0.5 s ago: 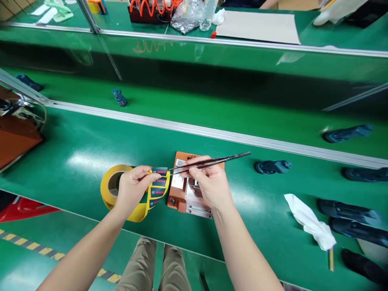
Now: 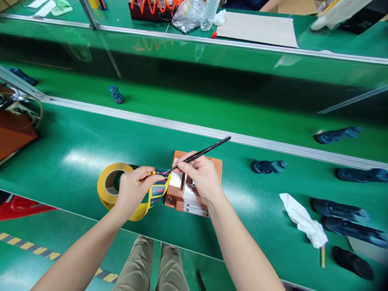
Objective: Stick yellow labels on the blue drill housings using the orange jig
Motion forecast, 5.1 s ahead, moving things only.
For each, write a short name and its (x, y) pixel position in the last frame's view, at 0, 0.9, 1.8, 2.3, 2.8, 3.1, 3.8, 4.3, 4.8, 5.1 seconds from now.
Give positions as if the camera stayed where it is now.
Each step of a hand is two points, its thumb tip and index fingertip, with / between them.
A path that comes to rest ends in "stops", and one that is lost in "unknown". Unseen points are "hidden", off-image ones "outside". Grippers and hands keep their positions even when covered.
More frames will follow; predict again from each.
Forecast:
black tweezers: (197, 155) (241, 161) (241, 163) (289, 178) (239, 188) (254, 196) stops
clear hinged jig cover: (195, 196) (195, 196) (195, 196) (198, 190) (192, 233) (193, 230) (192, 227) (192, 227) (192, 227) hidden
small dark logo label: (160, 172) (204, 180) (204, 179) (203, 179) (203, 179) (203, 179) (203, 179) (198, 176) hidden hidden
left hand: (159, 173)/(156, 174) (199, 220)/(205, 206) (198, 211)/(204, 192) (206, 207)/(203, 173) (188, 251)/(198, 252) (182, 233)/(191, 226) (182, 230)/(191, 223) (181, 229)/(192, 223) unknown
right hand: (177, 162)/(180, 162) (219, 168)/(218, 168) (218, 170)/(217, 169) (252, 176)/(251, 176) (239, 196)/(241, 192) (224, 197)/(215, 186) (208, 186)/(196, 180) (192, 185)/(204, 173) unknown

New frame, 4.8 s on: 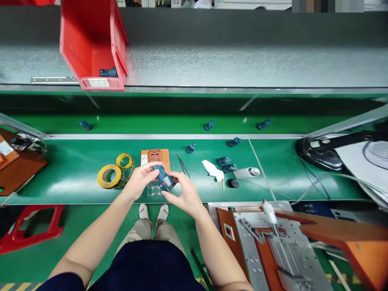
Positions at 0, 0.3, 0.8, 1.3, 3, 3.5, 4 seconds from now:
blue drill housing: (164, 178) (198, 197) (233, 224) (231, 216) outside outside outside
small dark logo label: (166, 184) (183, 196) (233, 233) hidden hidden hidden hidden
left hand: (157, 170)/(160, 162) (192, 190)/(190, 176) (232, 206)/(230, 193) (247, 197)/(236, 201) unknown
right hand: (165, 191)/(167, 174) (197, 204)/(195, 198) (242, 216)/(225, 221) (234, 220)/(217, 215) outside outside outside

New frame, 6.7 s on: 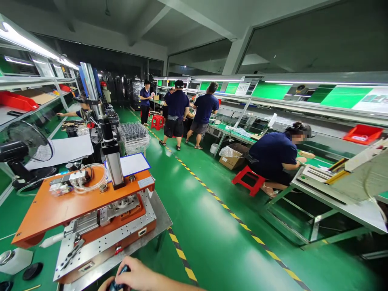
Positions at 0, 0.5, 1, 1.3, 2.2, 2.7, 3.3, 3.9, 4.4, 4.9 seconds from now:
blue drill housing: (120, 280) (118, 285) (121, 273) (113, 257) hidden hidden hidden hidden hidden hidden
blue drill housing: hidden hidden (126, 208) (126, 208) (162, 214) (159, 210) outside hidden hidden hidden
right hand: (118, 284)/(117, 275) (115, 281)/(117, 273) (119, 267)/(120, 267) (132, 213)/(129, 208) (163, 218)/(164, 213) (159, 207)/(156, 212) outside outside outside outside

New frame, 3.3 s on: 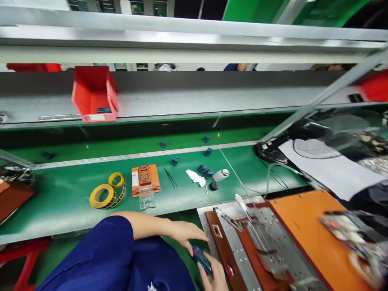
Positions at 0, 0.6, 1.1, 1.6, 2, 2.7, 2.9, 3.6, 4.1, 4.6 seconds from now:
clear hinged jig cover: (147, 201) (147, 201) (147, 201) (147, 201) (147, 201) (148, 202) (146, 203) (146, 186) (146, 184) (149, 188)
blue drill housing: (202, 260) (114, 149) stops
blue drill housing: (163, 144) (163, 144) (163, 144) (162, 145) (151, 176) (145, 175) (146, 177) stops
left hand: (200, 257)/(203, 246) (119, 148)/(117, 148) (132, 144)/(124, 143) (161, 136)/(162, 140) (149, 163)/(156, 169) (146, 202)/(138, 201) (142, 203)/(139, 202) (138, 182)/(139, 178) (141, 179)/(142, 177) (128, 176)/(125, 175)
right hand: (201, 256)/(202, 251) (156, 198)/(157, 196) (160, 201)/(161, 202) (165, 198)/(165, 201) (153, 181)/(155, 166) (147, 180)/(144, 166) (145, 182)/(143, 168) (146, 180)/(144, 170) (164, 174)/(164, 169) (173, 181)/(176, 182)

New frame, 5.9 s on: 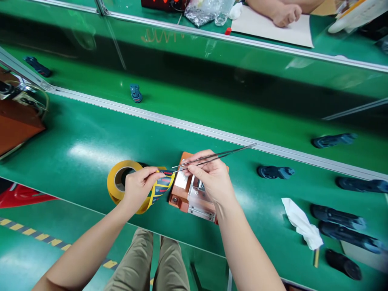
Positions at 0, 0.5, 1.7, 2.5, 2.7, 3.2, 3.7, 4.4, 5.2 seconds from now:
black tweezers: (213, 157) (219, 157) (251, 170) (294, 180) (267, 189) (256, 193) stops
clear hinged jig cover: (201, 197) (201, 197) (201, 197) (201, 197) (206, 194) (193, 230) (193, 229) (193, 229) hidden
small dark logo label: (166, 172) (178, 172) (213, 186) (212, 185) (212, 185) (212, 185) (212, 185) (216, 188) hidden
left hand: (160, 173)/(160, 176) (165, 169)/(164, 165) (200, 218)/(207, 207) (203, 214)/(214, 193) (210, 201)/(214, 171) (186, 245)/(197, 236) (185, 237)/(198, 228) (184, 235)/(198, 228) unknown
right hand: (188, 165)/(191, 160) (193, 164)/(196, 163) (225, 177)/(226, 175) (260, 175)/(261, 175) (259, 194)/(257, 188) (234, 202)/(227, 188) (215, 190)/(206, 183) (210, 195)/(224, 182) unknown

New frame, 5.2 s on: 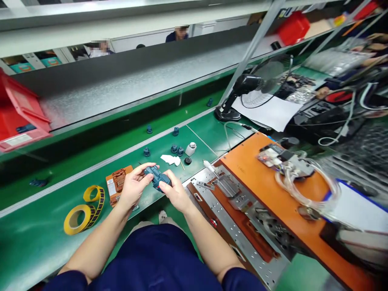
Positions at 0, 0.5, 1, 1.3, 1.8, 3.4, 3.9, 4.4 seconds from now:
blue drill housing: (158, 178) (156, 182) (145, 177) (147, 178) (167, 189) (219, 241) (216, 245) (210, 247)
small dark logo label: (137, 185) (159, 190) (154, 187) (152, 184) hidden hidden hidden hidden
left hand: (154, 175)/(154, 165) (158, 165)/(157, 171) (150, 164)/(149, 170) (147, 165)/(154, 163) (167, 195)/(175, 175) unknown
right hand: (159, 181)/(161, 183) (165, 175)/(158, 187) unknown

